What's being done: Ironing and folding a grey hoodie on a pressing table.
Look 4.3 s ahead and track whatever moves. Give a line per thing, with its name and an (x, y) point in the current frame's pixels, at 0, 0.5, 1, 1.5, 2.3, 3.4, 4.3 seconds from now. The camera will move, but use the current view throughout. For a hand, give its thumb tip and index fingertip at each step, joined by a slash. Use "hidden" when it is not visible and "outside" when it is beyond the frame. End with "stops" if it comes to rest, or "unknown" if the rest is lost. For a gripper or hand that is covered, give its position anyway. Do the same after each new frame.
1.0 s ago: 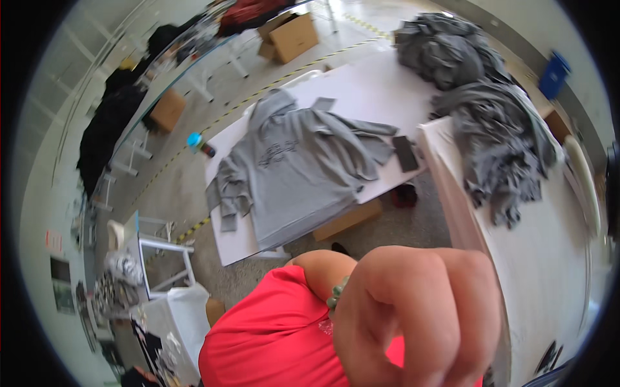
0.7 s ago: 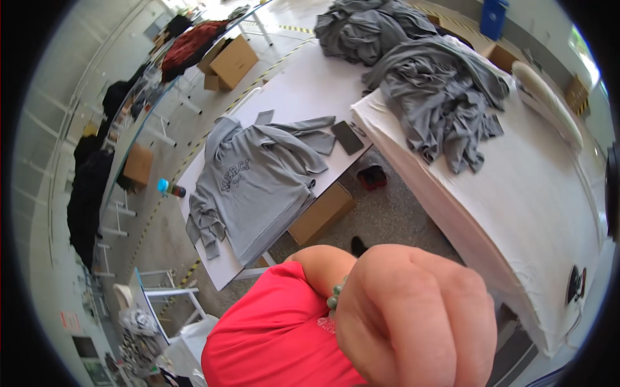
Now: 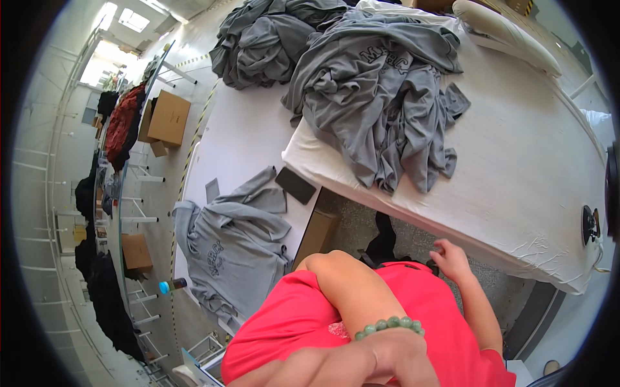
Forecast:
grey hoodie with black lettering: (368, 70) (368, 70) (367, 75) (371, 64) (607, 172) (566, 187) (535, 195)
left hand: outside (205, 286)/(142, 254) (164, 273)/(140, 293) (189, 260)/(125, 255) (574, 205)/(588, 134) unknown
right hand: (433, 255)/(438, 247) (427, 147)/(425, 141) (429, 61)/(429, 51) (498, 20)/(499, 14) (576, 207)/(581, 202) (558, 227)/(561, 225) (564, 232)/(563, 228)

